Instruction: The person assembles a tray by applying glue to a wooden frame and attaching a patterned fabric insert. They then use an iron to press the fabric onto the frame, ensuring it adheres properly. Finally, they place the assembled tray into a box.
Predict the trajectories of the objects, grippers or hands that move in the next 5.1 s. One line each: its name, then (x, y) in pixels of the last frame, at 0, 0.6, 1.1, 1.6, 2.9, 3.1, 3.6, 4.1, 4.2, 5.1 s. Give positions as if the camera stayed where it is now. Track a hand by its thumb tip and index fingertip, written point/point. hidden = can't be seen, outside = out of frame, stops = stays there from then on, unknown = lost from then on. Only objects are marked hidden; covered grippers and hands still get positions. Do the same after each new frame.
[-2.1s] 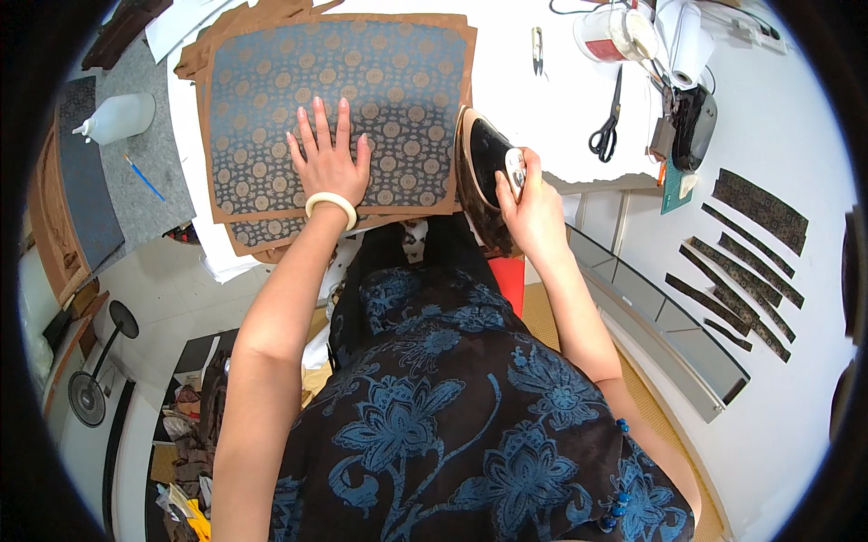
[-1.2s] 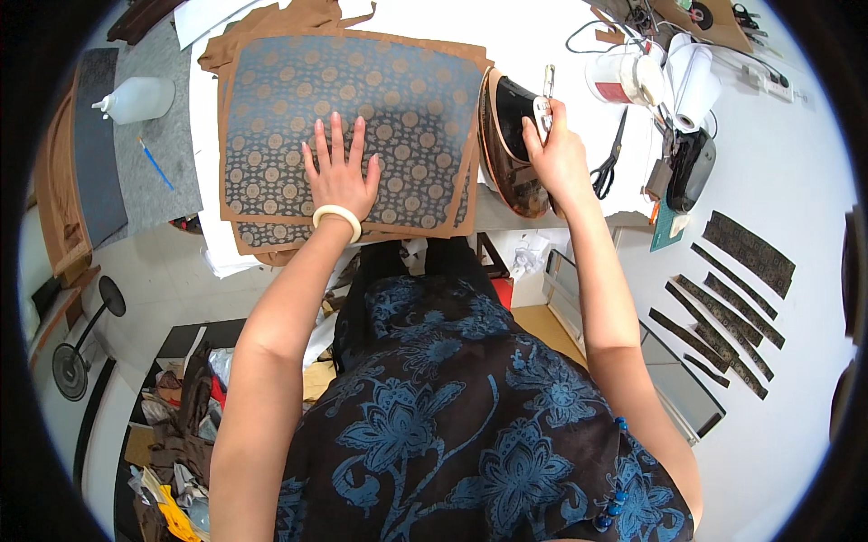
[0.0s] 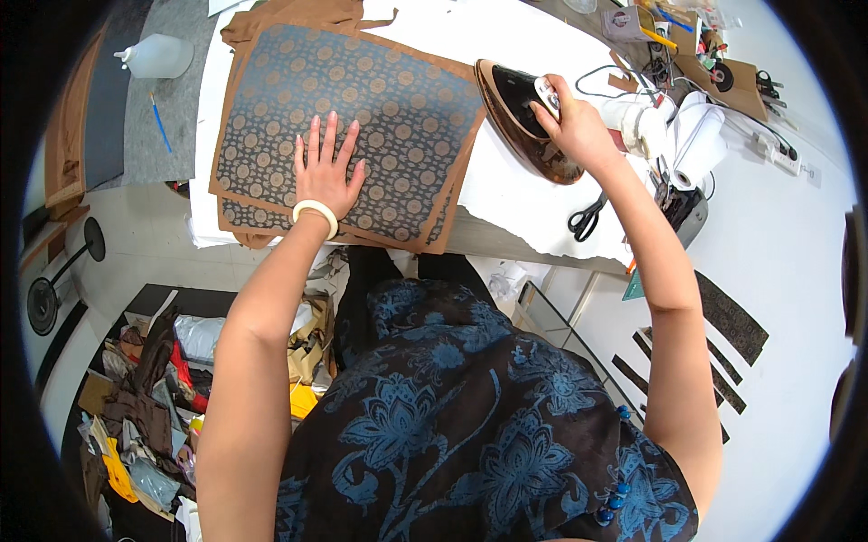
black and bronze clothes iron: (528, 119) (498, 170) (464, 225) (454, 280) (414, 281) (377, 270) (279, 247) (244, 239) (239, 238) (383, 277)
left hand: (360, 162)/(358, 123) (360, 160)/(359, 123) (363, 157)/(359, 119) (362, 154)/(359, 116) (334, 168)/(351, 129) (292, 166)/(338, 140) (296, 163)/(344, 143) (299, 163)/(346, 142) (299, 163)/(346, 142) (288, 165)/(336, 139)
right hand: (533, 107)/(546, 80) (515, 149)/(542, 139) (481, 211)/(511, 203) (455, 301)/(471, 278) (401, 298)/(419, 270) (367, 286)/(389, 267) (257, 259)/(279, 241) (221, 247)/(239, 232) (211, 242)/(228, 228) (379, 286)/(405, 273)

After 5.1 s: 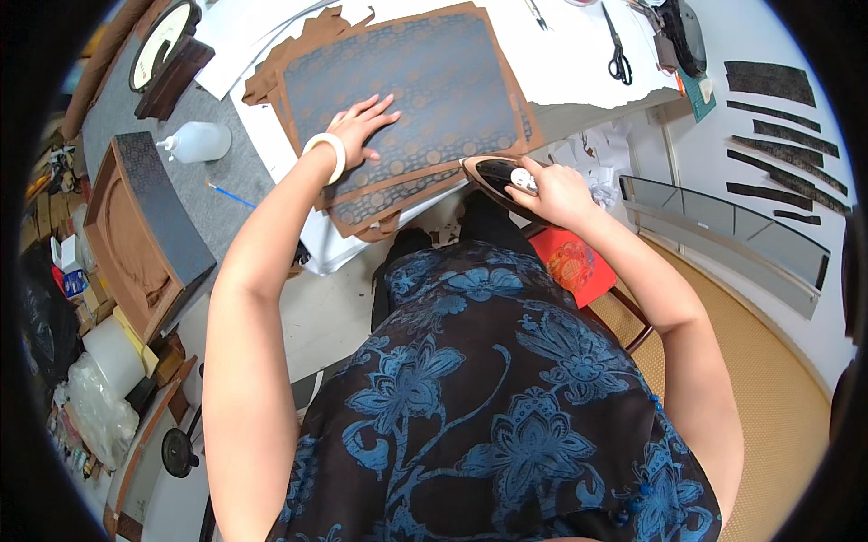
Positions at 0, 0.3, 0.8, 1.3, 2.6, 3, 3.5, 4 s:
black and bronze clothes iron: (510, 183) (561, 178) (547, 158) (544, 122) (538, 67) (539, 74) (558, 68) (575, 59)
left hand: (371, 159)/(397, 114) (379, 166)/(391, 118) (486, 155)/(474, 108) unknown
right hand: (512, 190)/(525, 170) (563, 178)/(571, 158) (552, 150)/(559, 133) (543, 113)/(552, 96) (523, 41)/(533, 29) (520, 43)/(532, 31) (547, 41)/(557, 39) (570, 42)/(570, 30)

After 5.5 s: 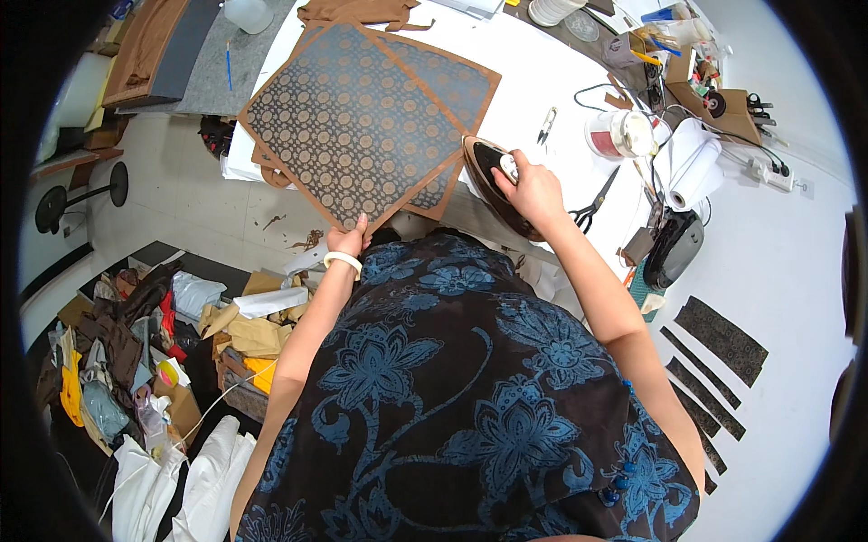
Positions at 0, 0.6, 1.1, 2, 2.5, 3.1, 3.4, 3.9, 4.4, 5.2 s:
black and bronze clothes iron: (502, 184) (501, 160) (481, 134) (425, 52) (405, 28) (658, 254) (697, 276) (643, 247) (507, 201) (475, 191)
patterned fabric panel with brown border: (353, 126) (349, 130) (350, 130) (356, 135) (357, 132) (337, 134) (320, 130) (329, 149) (351, 135) (347, 132)
left hand: (365, 214)/(352, 227) (357, 220)/(345, 233) (359, 226)/(341, 235) (368, 231)/(334, 239) (368, 223)/(338, 233) (315, 192)/(328, 201) (271, 175)/(274, 203) (224, 130)/(226, 148) (284, 84)/(263, 66) (375, 179)/(371, 118)
right hand: (496, 172)/(513, 160) (498, 157)/(509, 141) (473, 125)/(486, 107) (397, 34)/(412, 17) (376, 9)/outside (674, 251)/(685, 252) (709, 275)/(711, 284) (657, 255)/(665, 242) (509, 197)/(523, 179) (476, 189)/(491, 175)

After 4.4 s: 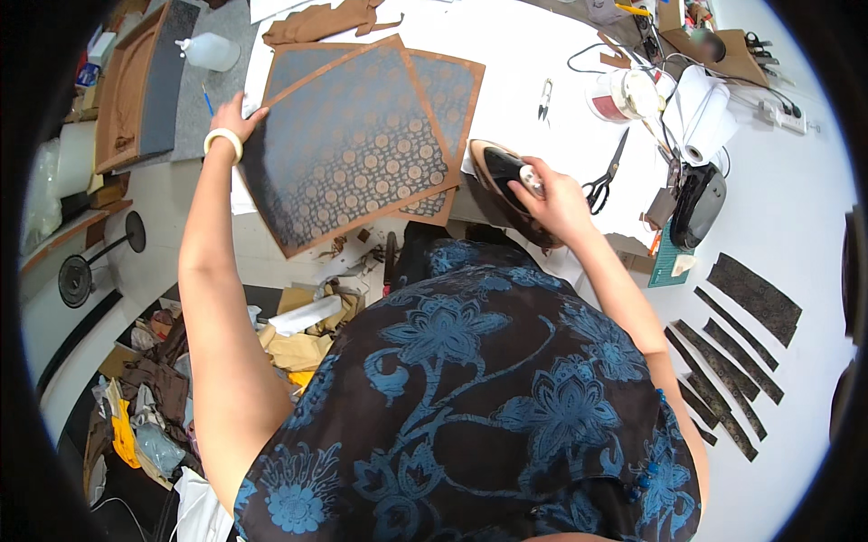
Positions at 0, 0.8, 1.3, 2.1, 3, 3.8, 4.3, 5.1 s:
black and bronze clothes iron: (513, 190) (476, 182) (455, 123) (445, 88) (492, 207) (491, 192) (473, 195) (474, 193)
patterned fabric panel with brown border: (346, 145) (339, 146) (338, 143) (337, 147) (346, 148) (329, 146) (330, 138) (329, 139)
left hand: (266, 112)/(241, 98) (378, 186)/(360, 127) (378, 185)/(360, 128) (379, 183)/(362, 127) (331, 219)/(347, 231) (260, 159)/(239, 173) (393, 183)/(358, 148) unknown
right hand: (513, 185)/(525, 163) (479, 181)/(492, 163) (453, 110)/(469, 95) (434, 66)/(454, 56) (496, 206)/(510, 182) (497, 195)/(504, 169) (479, 197)/(486, 172) (477, 189)/(490, 170)

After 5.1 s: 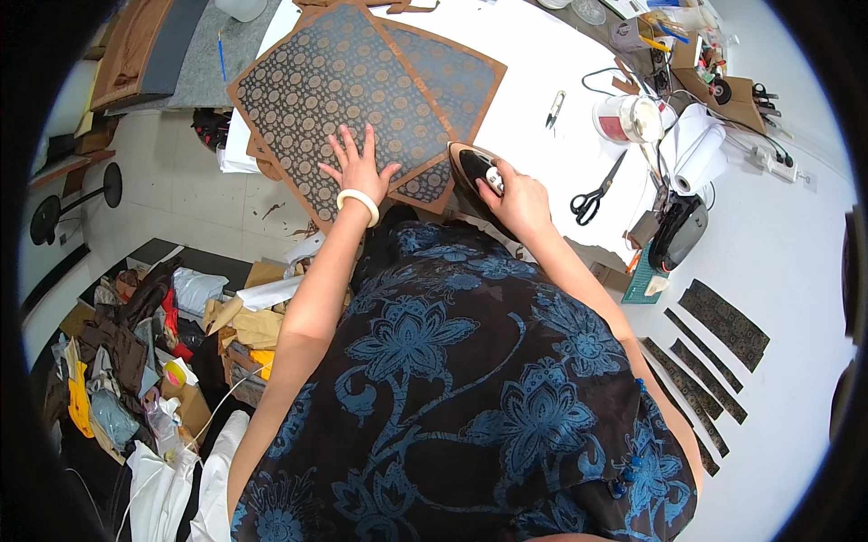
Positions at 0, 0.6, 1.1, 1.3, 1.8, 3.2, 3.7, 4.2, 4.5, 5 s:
black and bronze clothes iron: (481, 186) (484, 163) (625, 189) (688, 232) (678, 241) (692, 235) stops
patterned fabric panel with brown border: (339, 111) (339, 111) (328, 120) (325, 115) (345, 104) (377, 83) (372, 116) (390, 105) (388, 102) (448, 88)
brown cloth scrap: (387, 4) (387, 4) (387, 4) (387, 4) (387, 4) (387, 4) outside outside stops
right hand: (483, 183)/(497, 167) (481, 150)/(497, 136) (649, 193)/(658, 211) (707, 242)/(709, 248) (708, 239)/(705, 243) outside/(476, 11) outside outside (483, 61)/(513, 52) (531, 93)/(544, 89)

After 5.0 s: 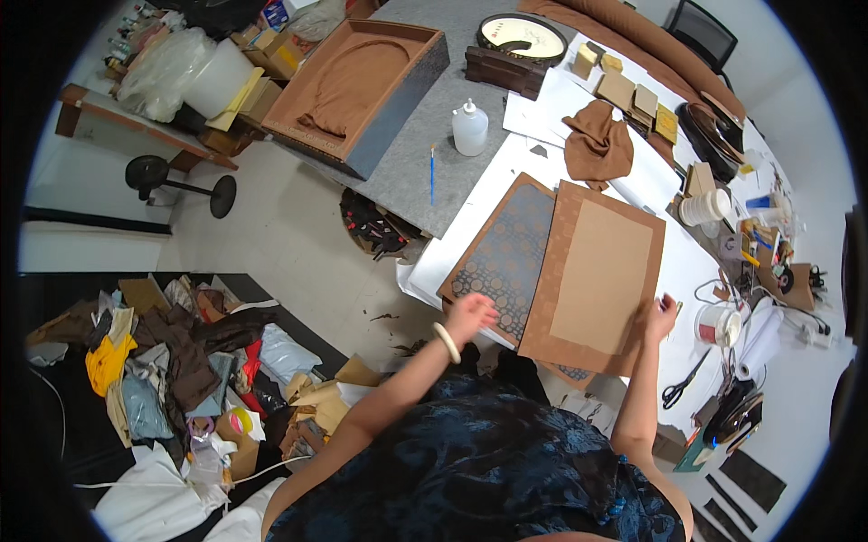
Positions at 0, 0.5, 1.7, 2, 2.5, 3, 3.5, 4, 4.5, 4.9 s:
box tray with brown lining: (357, 92) (357, 92) (353, 92) (354, 94) (356, 93) (339, 119) (346, 113) (346, 113) (355, 92) (358, 92)
left hand: (489, 302)/(494, 304) (417, 270)/(423, 272) (337, 146)/(337, 152) (337, 148)/(337, 152) (336, 145)/(336, 150) (332, 140)/(338, 140) (262, 217)/(265, 215) (257, 142)/(262, 145) (307, 97)/(301, 99) (312, 99)/(301, 105)
right hand: (657, 299)/(665, 296) (568, 231)/(572, 224) (513, 96)/(525, 66) (505, 90)/(520, 62) (563, 83)/(559, 106) (449, 190)/(444, 209) (354, 243)/(361, 245) (387, 129)/(404, 136) (399, 119)/(416, 125) (402, 121)/(413, 133)

